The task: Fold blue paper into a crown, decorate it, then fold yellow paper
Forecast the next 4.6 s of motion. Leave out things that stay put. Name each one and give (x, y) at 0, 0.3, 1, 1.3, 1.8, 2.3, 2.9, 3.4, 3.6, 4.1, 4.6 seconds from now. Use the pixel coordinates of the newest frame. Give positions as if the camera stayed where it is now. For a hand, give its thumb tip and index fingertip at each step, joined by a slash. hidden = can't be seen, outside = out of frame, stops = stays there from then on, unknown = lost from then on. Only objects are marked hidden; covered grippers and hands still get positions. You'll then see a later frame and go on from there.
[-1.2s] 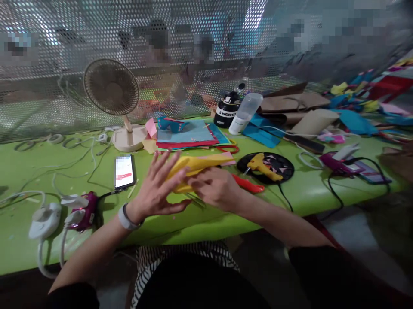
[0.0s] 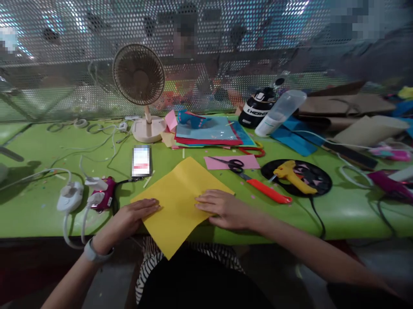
yellow paper sheet: (181, 203) (183, 188) (182, 183) (183, 185) (188, 193) (182, 193) (197, 203) (194, 203) (188, 202) (181, 191) (182, 189)
left hand: (145, 215)/(162, 206) (161, 208)/(173, 200) (152, 200)/(160, 196) (157, 201)/(164, 199) (164, 208)/(176, 206) (179, 223)/(184, 223) (180, 223)/(194, 210) (165, 218)/(186, 212) (162, 217)/(179, 209) (175, 210)/(172, 218) (174, 201)/(167, 211)
right hand: (208, 220)/(195, 209) (195, 203)/(187, 193) (206, 210)/(197, 179) (221, 201)/(205, 185) (220, 209)/(209, 193) (222, 225)/(200, 212) (239, 204)/(231, 203) (220, 200)/(206, 190) (224, 205)/(208, 200) (216, 195)/(227, 205) (213, 192)/(213, 184)

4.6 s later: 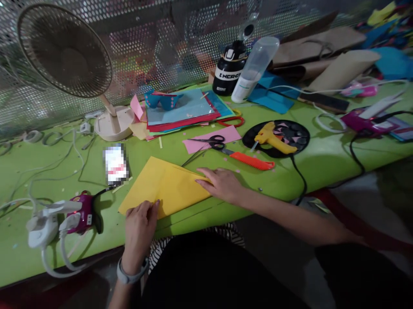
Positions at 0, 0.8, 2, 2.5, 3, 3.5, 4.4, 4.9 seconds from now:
yellow paper sheet: (165, 187) (168, 189) (164, 175) (170, 174) stops
left hand: (158, 203)/(154, 215) (158, 201)/(153, 212) (158, 186)/(152, 197) (161, 188)/(154, 196) (159, 186)/(155, 197) (161, 189)/(150, 201) stops
right hand: (197, 181)/(196, 172) (191, 221)/(185, 197) (188, 197)/(177, 176) (197, 162)/(194, 151) (200, 157)/(212, 161) (202, 161)/(213, 164) (196, 208)/(183, 179) (195, 206)/(187, 176)

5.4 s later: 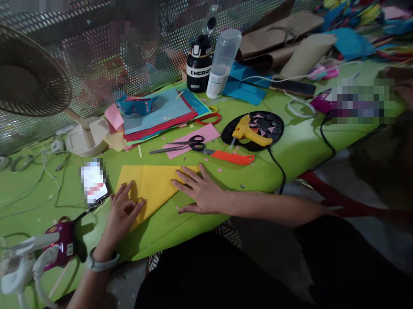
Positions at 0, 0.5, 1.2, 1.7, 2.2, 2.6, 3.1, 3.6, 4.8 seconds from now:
yellow paper sheet: (150, 187) (150, 187) (150, 187) (151, 186) (149, 189) (146, 191) (145, 190) (146, 192) (139, 194)
left hand: (144, 202)/(136, 216) (143, 203)/(136, 217) (143, 201)/(136, 215) (143, 201)/(135, 215) (144, 203)/(137, 217) (144, 204)/(137, 219) (144, 204)/(137, 220) (143, 204)/(138, 214) (172, 254)/(158, 209)
right hand: (179, 213)/(172, 181) (180, 215)/(170, 184) (179, 212)/(169, 182) (182, 210)/(174, 176) (178, 200)/(171, 168) (157, 203)/(149, 178) (159, 203)/(147, 177) (157, 198)/(149, 179) (155, 194)/(145, 177)

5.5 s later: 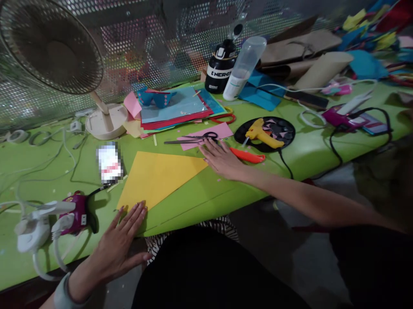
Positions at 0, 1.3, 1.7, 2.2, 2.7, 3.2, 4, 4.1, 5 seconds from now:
yellow paper sheet: (158, 176) (163, 156) (179, 155) (169, 181) (176, 178) (169, 166) (168, 162) (167, 160) (167, 157)
left hand: (149, 256)/(148, 212) (137, 186)/(120, 164) (140, 165)/(140, 158) (139, 193)/(150, 185) (150, 210)/(161, 200) (146, 186)/(139, 195) (181, 197)/(180, 172) (184, 199)/(182, 171) (179, 196)/(180, 171)
right hand: (205, 160)/(198, 144) (185, 148)/(188, 146) (190, 142)/(187, 137) (191, 166)/(185, 169) (202, 179)/(186, 172) (185, 161)/(198, 164) (183, 155)/(190, 159) (183, 154)/(191, 158) (183, 153)/(189, 150)

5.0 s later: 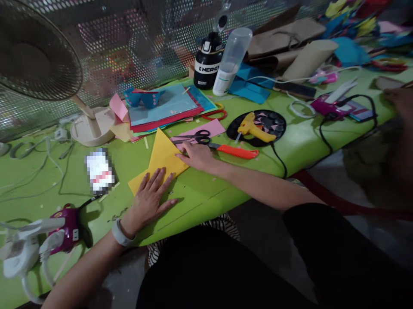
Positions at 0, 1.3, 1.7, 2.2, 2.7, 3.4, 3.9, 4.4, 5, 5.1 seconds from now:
yellow paper sheet: (160, 161) (161, 158) (159, 160) (162, 169) (158, 172) (163, 170) (161, 166) (163, 163) (162, 165) (163, 166)
left hand: (175, 201)/(174, 175) (175, 200)/(172, 174) (175, 205)/(171, 176) (156, 236)/(151, 196) unknown
right hand: (176, 155)/(182, 151) (178, 205)/(168, 174) (180, 207)/(171, 173) (194, 193)/(185, 165) (155, 205)/(170, 194) (188, 168)/(201, 163) (176, 182)/(186, 172) (177, 179)/(186, 172) stops

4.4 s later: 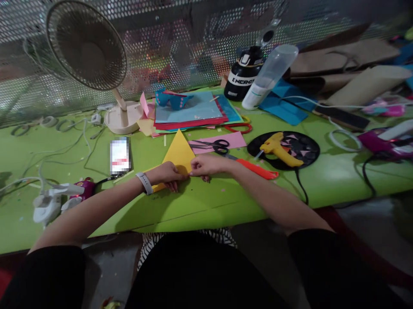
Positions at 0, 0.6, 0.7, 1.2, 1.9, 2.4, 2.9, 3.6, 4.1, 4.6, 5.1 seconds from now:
yellow paper sheet: (177, 160) (176, 161) (176, 163) (174, 167) (172, 159) (172, 157) (173, 157) (170, 163) (175, 169) (169, 164) (170, 162)
orange utility knife: (256, 169) (256, 169) (256, 169) (256, 169) (256, 169) (256, 169) (256, 169) (222, 156) (209, 156) (211, 163) (213, 166)
left hand: (192, 178)/(178, 187) (179, 185)/(164, 192) (174, 188)/(158, 195) (154, 197)/(137, 204) (180, 174)/(172, 155) (177, 171)/(171, 156) (178, 170)/(169, 155) (178, 172)/(167, 157) (174, 167)/(169, 169) (167, 160)/(164, 164) (169, 167)/(167, 154)
right hand: (187, 178)/(196, 174) (187, 179)/(196, 175) (187, 178)/(197, 174) (187, 179)/(197, 175) (209, 141)/(210, 142) (218, 148)/(218, 142) (235, 133)/(235, 132) (225, 153)/(218, 147) (211, 153)/(202, 147) (212, 158)/(201, 153) (212, 161)/(202, 156)

